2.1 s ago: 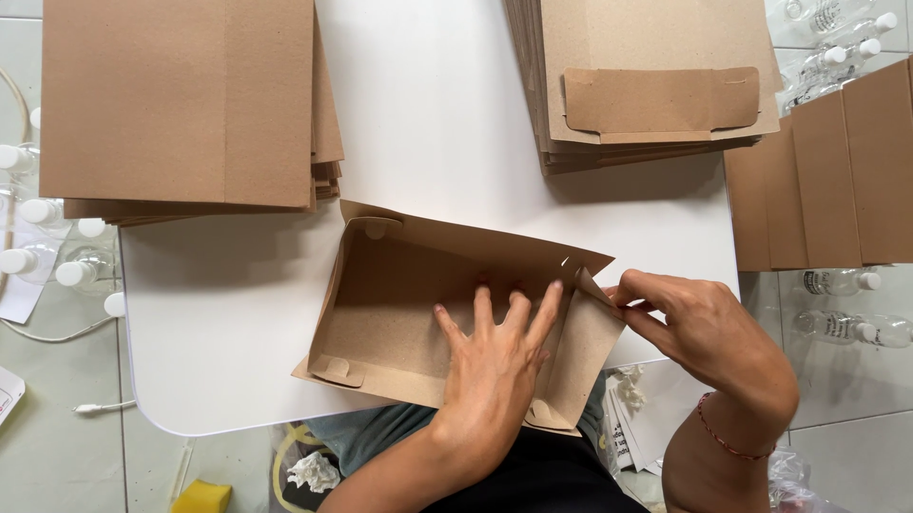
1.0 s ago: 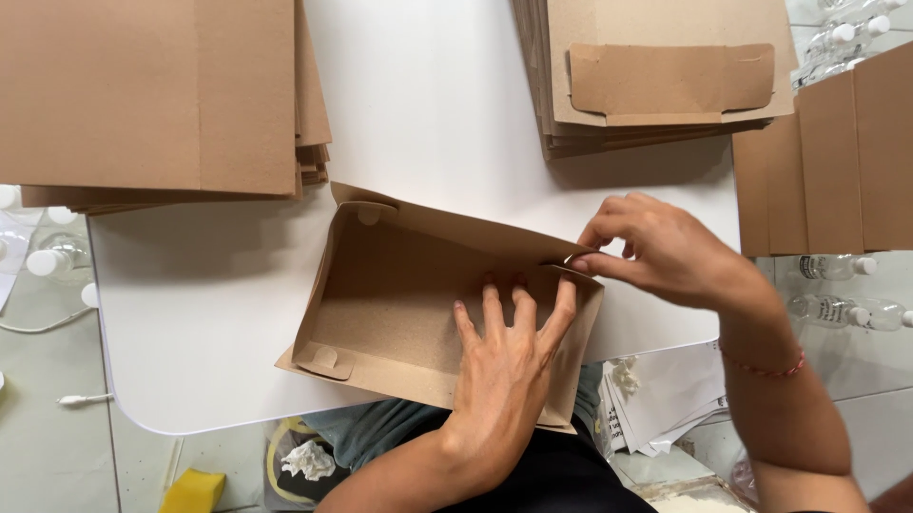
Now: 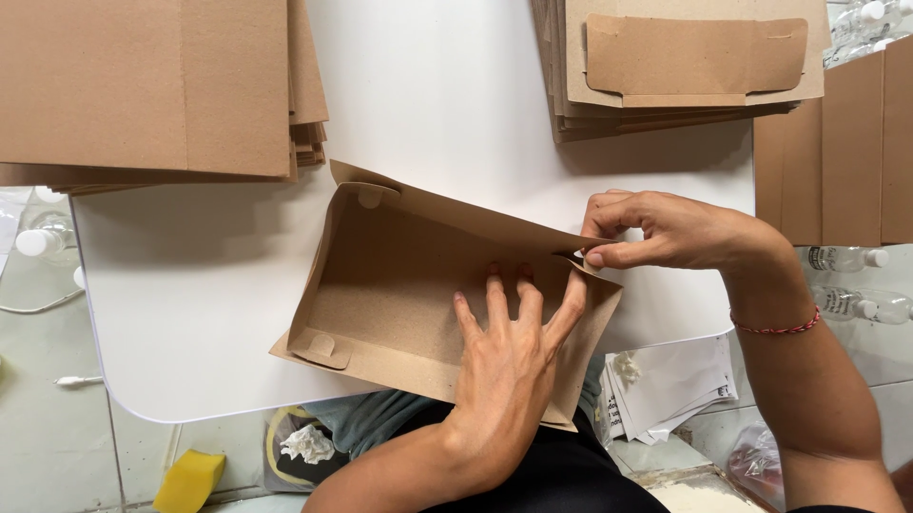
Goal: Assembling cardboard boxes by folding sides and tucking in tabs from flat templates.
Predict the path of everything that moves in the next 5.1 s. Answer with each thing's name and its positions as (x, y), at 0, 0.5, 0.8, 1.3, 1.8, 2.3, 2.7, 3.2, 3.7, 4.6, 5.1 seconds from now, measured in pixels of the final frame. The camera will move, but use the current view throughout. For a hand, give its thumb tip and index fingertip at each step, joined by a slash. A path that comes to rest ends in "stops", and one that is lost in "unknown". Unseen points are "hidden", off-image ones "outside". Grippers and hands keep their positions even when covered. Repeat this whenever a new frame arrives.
open brown cardboard tray: (447, 296) (438, 308) (423, 330) (419, 341) (420, 337) (414, 336) (416, 341) (419, 343) (441, 348) (492, 318) (682, 230)
left hand: (530, 336)/(576, 275) (575, 317)/(561, 275) (562, 307)/(553, 296) (548, 291)/(553, 288) (542, 289)/(541, 284) (530, 284)/(531, 282) (528, 289)/(534, 286) (495, 422)/(500, 349) (285, 377)/(235, 287) (339, 327)/(300, 261) (243, 315)/(208, 259)
right hand: (586, 261)/(599, 272) (577, 265)/(583, 270) (561, 283)/(571, 285) (558, 283)/(569, 281) (549, 281)/(559, 281) (546, 305)/(548, 272) (552, 289)/(525, 265) (556, 283)/(534, 267) (574, 331)/(598, 218) (621, 279)/(628, 233) (816, 242)/(843, 207)

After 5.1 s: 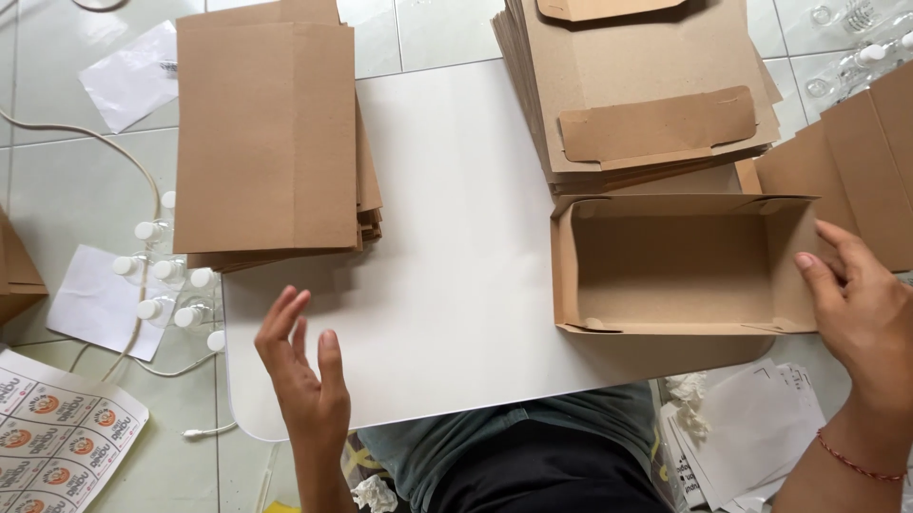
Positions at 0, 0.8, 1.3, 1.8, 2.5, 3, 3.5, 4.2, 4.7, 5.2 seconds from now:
brown cardboard box sleeve: (265, 137) (265, 137) (267, 129) (223, 126) (362, 347) (387, 333) (399, 347) (411, 334) (418, 338) (431, 331)
left hand: (324, 335)/(304, 298) (276, 252)/(319, 196) (323, 235)/(324, 184) (162, 272)/(187, 246) (263, 409)/(194, 400) (287, 393)/(215, 364) (306, 379)/(253, 340) (320, 379)/(280, 339) (384, 388)/(330, 327) (479, 420)/(502, 284)
right hand: (804, 262)/(826, 229) (693, 288)/(696, 229) (610, 315)/(596, 255) (557, 357)/(530, 317) (538, 312)/(544, 274) (527, 296)/(553, 326) (510, 301)/(536, 294) (502, 397)/(497, 302) (499, 407)/(491, 307) (494, 403)/(491, 307)

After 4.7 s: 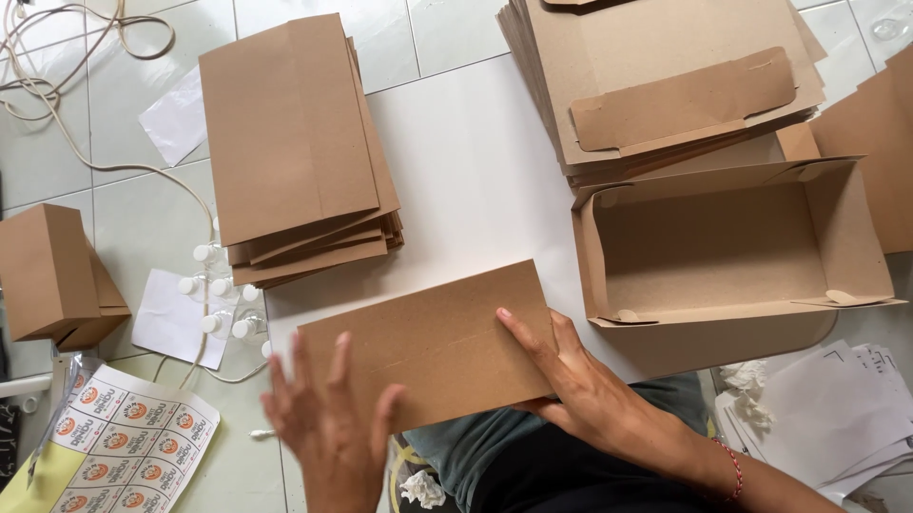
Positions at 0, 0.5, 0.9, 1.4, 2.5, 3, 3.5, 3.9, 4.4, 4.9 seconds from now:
open brown cardboard tray: (730, 242) (730, 242) (730, 242) (730, 242) (671, 312) (669, 316) (666, 316) (665, 313) (665, 318) (652, 307)
left hand: (403, 395)/(348, 340) (502, 422)/(507, 291) (476, 404)/(509, 299) (487, 414)/(509, 296) (494, 413)/(502, 298) (485, 417)/(500, 297) (477, 425)/(496, 300) (486, 430)/(498, 300) (500, 432)/(508, 306) (504, 429)/(516, 310)
right hand: (519, 409)/(503, 311) (513, 405)/(502, 311) (533, 411)/(514, 315) (615, 334)/(608, 285) (564, 277)/(547, 238) (559, 265)/(542, 265) (560, 267)/(538, 265) (582, 270)/(545, 272) (577, 278)/(553, 282) (569, 268)/(557, 223)

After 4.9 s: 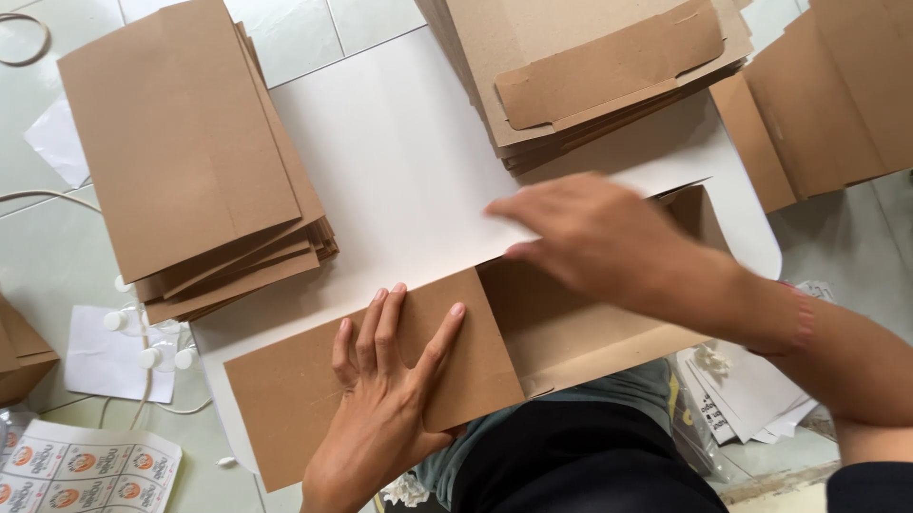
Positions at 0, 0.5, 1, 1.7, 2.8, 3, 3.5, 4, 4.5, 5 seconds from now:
open brown cardboard tray: (599, 292) (583, 301) (534, 313) (534, 318) (533, 321) hidden hidden hidden hidden hidden
brown cardboard box sleeve: (374, 378) (375, 381) (375, 381) (372, 380) (382, 382) (393, 377) (420, 364) (459, 362) stops
left hand: (468, 434)/(459, 314) (469, 434)/(466, 314) (479, 428)/(465, 311) (487, 460)/(446, 316) (275, 405)/(236, 351) (282, 400)/(245, 346) (316, 404)/(263, 350) (344, 460)/(351, 437) (383, 450)/(358, 440) (383, 437)/(365, 440)
right hand: (510, 261)/(491, 214) (690, 234)/(702, 167) (665, 241)/(640, 184) (678, 241)/(595, 206) (581, 299)/(523, 250) (574, 288)/(518, 259) (561, 304)/(561, 252) (628, 337)/(611, 319) (593, 383)/(590, 343) (549, 360)/(554, 348)

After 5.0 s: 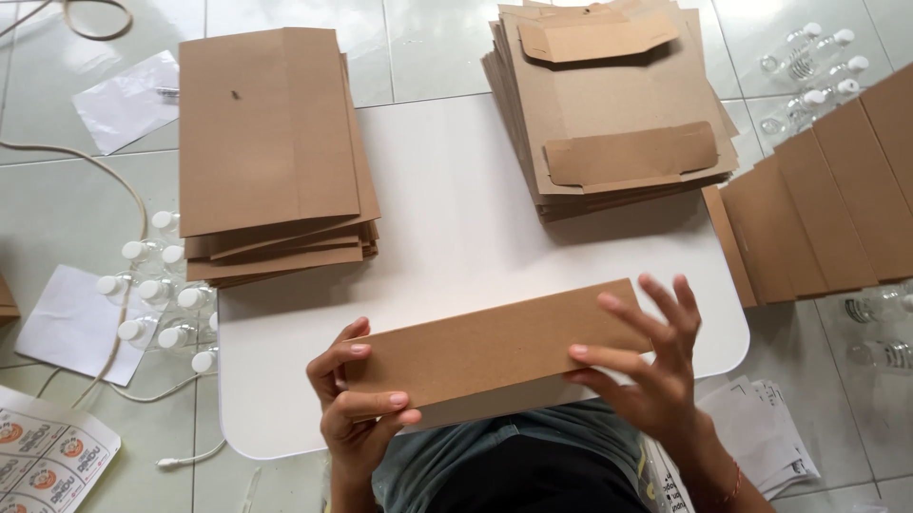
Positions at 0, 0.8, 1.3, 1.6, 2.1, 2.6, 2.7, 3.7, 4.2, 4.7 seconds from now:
brown cardboard box sleeve: (494, 346) (510, 332) (518, 335) (495, 292) (497, 296) (498, 298) (500, 299) (800, 240) (761, 228) (741, 234)
left hand: (412, 407)/(397, 405) (427, 397)/(419, 398) (398, 397)/(363, 332) (403, 388)/(400, 372) (450, 367)/(449, 369) (413, 348)/(377, 299) (415, 352)/(378, 300) unknown
right hand: (565, 365)/(575, 350) (543, 362)/(545, 359) (655, 325)/(656, 252) (613, 339)/(631, 316) (555, 343)/(555, 335) (632, 272)/(601, 239) (643, 280)/(603, 244) (857, 281)/(827, 301) (800, 267)/(800, 287) (808, 284)/(836, 294)

